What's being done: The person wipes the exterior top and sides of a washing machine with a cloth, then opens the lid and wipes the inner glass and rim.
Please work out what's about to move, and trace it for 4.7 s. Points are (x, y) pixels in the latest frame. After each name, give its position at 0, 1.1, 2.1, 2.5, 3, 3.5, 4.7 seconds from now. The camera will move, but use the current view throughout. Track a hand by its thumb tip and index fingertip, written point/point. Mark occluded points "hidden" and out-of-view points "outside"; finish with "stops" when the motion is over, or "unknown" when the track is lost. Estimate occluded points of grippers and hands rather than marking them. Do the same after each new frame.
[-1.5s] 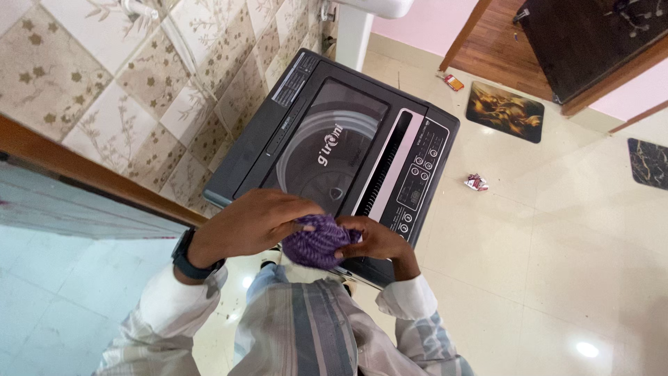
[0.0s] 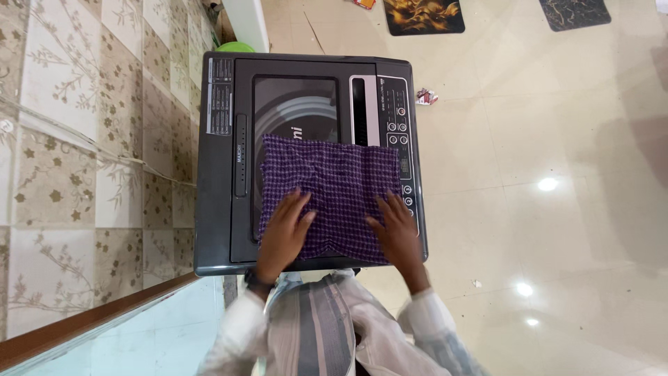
purple checkered cloth: (330, 198) (335, 119) (325, 127) (326, 203) (320, 144) (322, 183) (312, 132)
left hand: (312, 215)/(307, 195) (338, 138)/(331, 117) (328, 174)/(328, 149) (326, 237)/(318, 211) (324, 187)/(325, 162) (329, 198)/(323, 173) (324, 158)/(319, 134)
right hand: (370, 220)/(381, 200) (355, 137)/(356, 119) (343, 158)/(355, 137) (342, 232)/(358, 196) (337, 181)/(346, 155) (331, 196)/(348, 165) (330, 153)/(341, 126)

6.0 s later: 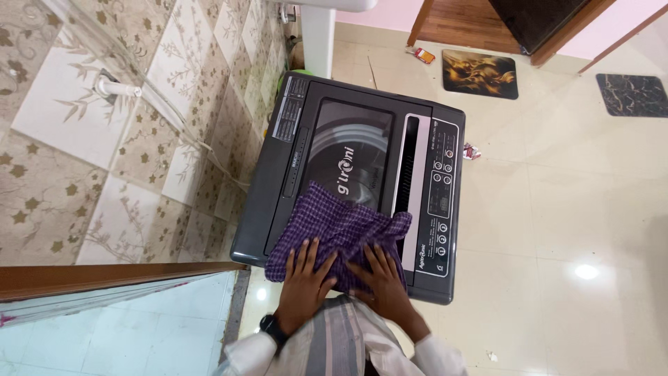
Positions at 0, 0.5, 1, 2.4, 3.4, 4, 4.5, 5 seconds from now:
purple checkered cloth: (336, 236) (333, 164) (307, 211) (294, 203) (338, 252) (342, 256) (351, 187) (335, 220)
left hand: (334, 278)/(334, 251) (330, 185)/(328, 165) (301, 227)/(303, 211) (286, 247)/(289, 225) (331, 291)/(327, 266) (329, 303)/(330, 278) (346, 200)/(344, 180) (317, 254)/(322, 230)
right hand: (350, 289)/(348, 260) (338, 194)/(337, 172) (318, 237)/(315, 214) (307, 243)/(308, 223) (346, 294)/(356, 271) (353, 304)/(355, 281) (352, 197)/(362, 181) (338, 249)/(346, 230)

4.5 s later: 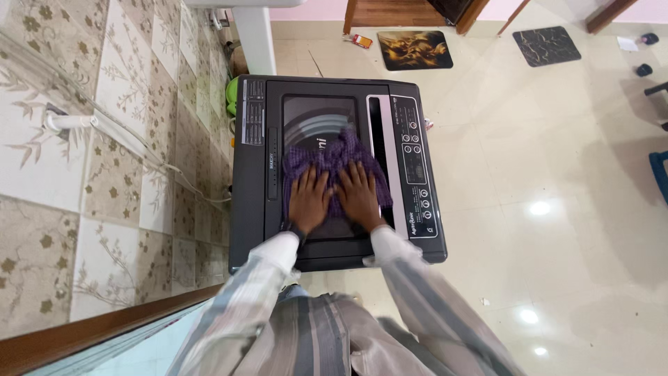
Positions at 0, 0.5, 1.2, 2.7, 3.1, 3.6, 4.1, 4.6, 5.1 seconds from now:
purple checkered cloth: (333, 175) (326, 210) (326, 118) (325, 207) (328, 243) (354, 227) (357, 127) (349, 101) (358, 166)
left hand: (332, 189)/(325, 171) (318, 248)/(317, 223) (323, 143)/(320, 123) (318, 236)/(309, 208) (328, 255)/(324, 228) (367, 223)/(366, 197) (361, 119)/(353, 100) (350, 73)/(345, 81) (364, 169)/(363, 152)
right hand: (336, 185)/(342, 168) (336, 238)/(340, 218) (327, 132)/(329, 116) (339, 244)/(348, 223) (359, 257)/(369, 241) (368, 228)/(371, 208) (362, 124)/(360, 105) (359, 78)/(359, 76) (366, 174)/(370, 157)

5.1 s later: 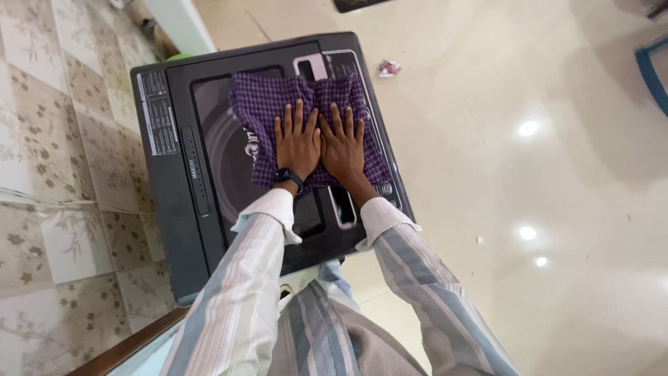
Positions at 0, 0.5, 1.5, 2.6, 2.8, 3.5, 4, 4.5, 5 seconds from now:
purple checkered cloth: (310, 127) (309, 201) (308, 112) (306, 86) (315, 141) (311, 198) (320, 142) (307, 68) (303, 90)
left hand: (318, 129)/(313, 110) (324, 211)/(329, 188) (301, 108)/(318, 81) (324, 97)/(321, 72) (333, 152)/(333, 126) (331, 216)/(331, 188) (334, 142)/(330, 117) (330, 61)/(330, 39) (338, 91)/(337, 70)
right hand: (320, 136)/(322, 114) (326, 217)/(335, 196) (305, 115)/(312, 89) (327, 89)/(339, 68) (333, 142)/(346, 124) (326, 199)/(338, 176) (330, 129)/(339, 107) (331, 50)/(335, 33) (341, 86)/(349, 67)

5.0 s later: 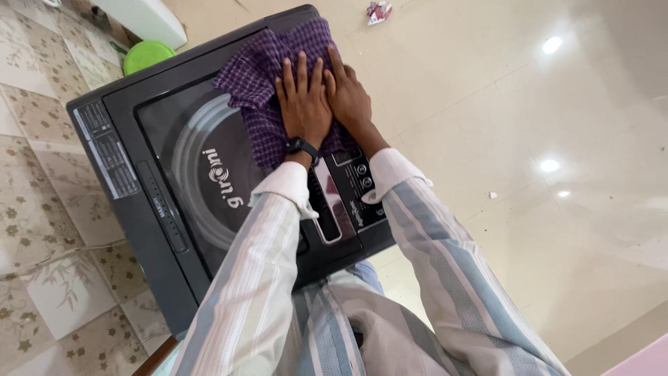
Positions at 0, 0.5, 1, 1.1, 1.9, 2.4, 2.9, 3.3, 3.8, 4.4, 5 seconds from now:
purple checkered cloth: (287, 89) (349, 193) (267, 275) (236, 287) (219, 293) (194, 252) (217, 254) (206, 235) (212, 252) (212, 247) (204, 274)
left hand: (325, 83)/(319, 58) (368, 200)/(369, 176) (283, 312)/(276, 287) (246, 312)/(233, 289) (236, 308)/(212, 295) (208, 248)/(177, 233) (228, 252)/(210, 228) (225, 242)/(209, 216) (246, 319)/(230, 279) (242, 301)/(239, 280) (185, 337)/(181, 320)
right hand: (328, 74)/(334, 48) (374, 190)/(384, 165) (286, 291)/(286, 265) (252, 296)/(246, 270) (249, 308)/(230, 285) (222, 252)/(202, 232) (239, 245)/(226, 219) (238, 239)/(230, 211) (279, 281)/(280, 251) (292, 279)/(283, 250) (312, 267)/(304, 259)

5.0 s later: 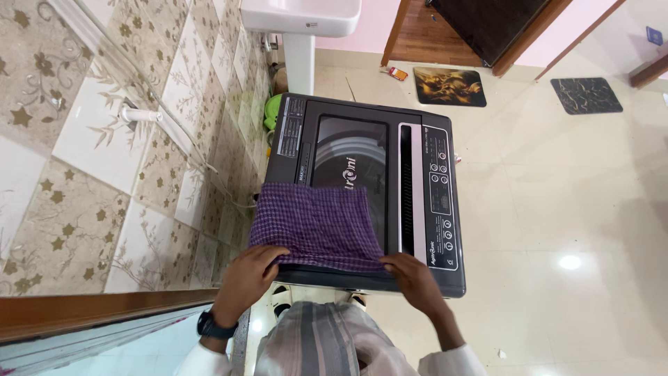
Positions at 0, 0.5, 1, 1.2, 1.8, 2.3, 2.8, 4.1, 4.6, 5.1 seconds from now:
purple checkered cloth: (315, 228) (349, 242) (336, 256) (338, 254) (345, 191) (346, 146) (324, 157) (357, 280) (357, 261) (361, 160)
left hand: (277, 264)/(286, 248) (311, 168)/(311, 145) (334, 280)/(333, 253) (342, 269)/(342, 242) (350, 186)/(348, 168) (345, 142)/(345, 125) (336, 153)/(329, 136) (366, 304)/(369, 279) (367, 255)/(369, 234) (360, 150)/(360, 134)
right hand: (387, 268)/(381, 261) (405, 177)/(415, 163) (349, 288)/(358, 262) (347, 272)/(357, 247) (355, 188)/(360, 166) (346, 143)/(359, 125) (342, 154)/(340, 142) (368, 311)/(375, 292) (371, 254)/(378, 233) (368, 152)/(370, 134)

